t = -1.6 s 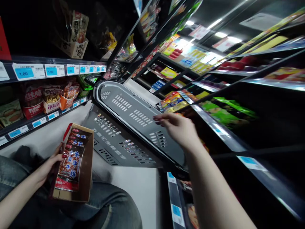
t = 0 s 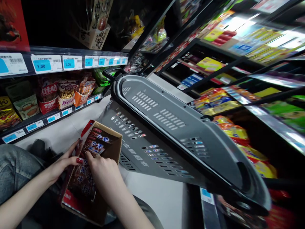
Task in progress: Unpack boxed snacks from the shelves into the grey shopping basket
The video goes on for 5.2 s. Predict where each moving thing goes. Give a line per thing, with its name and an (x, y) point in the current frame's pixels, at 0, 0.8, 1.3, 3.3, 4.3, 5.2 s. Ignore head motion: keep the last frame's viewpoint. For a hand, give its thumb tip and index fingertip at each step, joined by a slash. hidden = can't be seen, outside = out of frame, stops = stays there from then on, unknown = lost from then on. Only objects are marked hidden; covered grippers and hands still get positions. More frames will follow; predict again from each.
red cardboard snack box: (91, 173) (86, 174) (87, 173) (88, 165) stops
red-edged snack packet: (84, 175) (99, 149) (102, 148) (304, 127) hidden hidden
red-edged snack packet: hidden hidden hidden (86, 151) (87, 151) (136, 153)
left hand: (80, 157)/(80, 140) (78, 150)/(78, 141) (78, 150)/(77, 142) (79, 150)/(78, 141) (78, 151)/(77, 141) (80, 152)/(76, 141)
right hand: (94, 163)/(88, 158) (119, 134)/(118, 135) (121, 133)/(121, 135) unknown

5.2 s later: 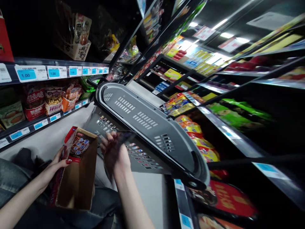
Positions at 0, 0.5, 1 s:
red-edged snack packet: (116, 151) (123, 167) (123, 167)
right hand: (115, 135)/(114, 137) (111, 135)/(102, 136) (107, 137)/(100, 132)

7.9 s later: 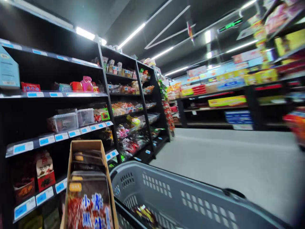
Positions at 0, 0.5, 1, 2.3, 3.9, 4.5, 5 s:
orange cardboard snack box: (73, 157) outside outside outside hidden hidden outside
yellow-edged snack packet: (89, 204) (89, 204) (89, 204) outside outside outside hidden

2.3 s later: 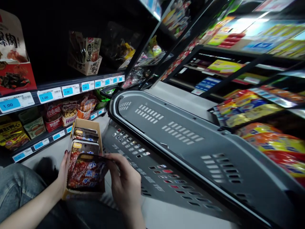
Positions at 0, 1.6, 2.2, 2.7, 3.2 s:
orange cardboard snack box: (85, 159) hidden hidden (88, 169) (88, 168)
yellow-edged snack packet: (88, 172) (160, 215) outside hidden hidden
right hand: (110, 159)/(103, 159) (163, 166)/(135, 158) outside (195, 152)/(201, 157) (93, 166)/(92, 159)

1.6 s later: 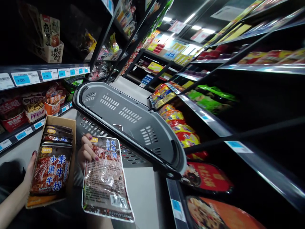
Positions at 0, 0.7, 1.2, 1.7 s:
yellow-edged snack packet: (106, 178) (178, 120) hidden hidden
right hand: (111, 141)/(92, 139) (220, 116)/(219, 112) (133, 127)/(136, 129) (57, 156)/(55, 150)

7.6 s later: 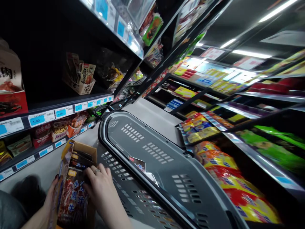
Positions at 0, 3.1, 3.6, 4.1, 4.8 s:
orange cardboard snack box: (75, 188) (71, 194) (72, 194) (73, 194) (75, 193)
yellow-edged snack packet: (74, 197) (125, 207) (198, 183) hidden hidden
left hand: (63, 176)/(73, 172) (60, 179)/(66, 177) unknown
right hand: (85, 183)/(85, 176) (99, 167)/(91, 166) (226, 175)/(231, 180) (167, 170)/(167, 171) (90, 182)/(88, 181)

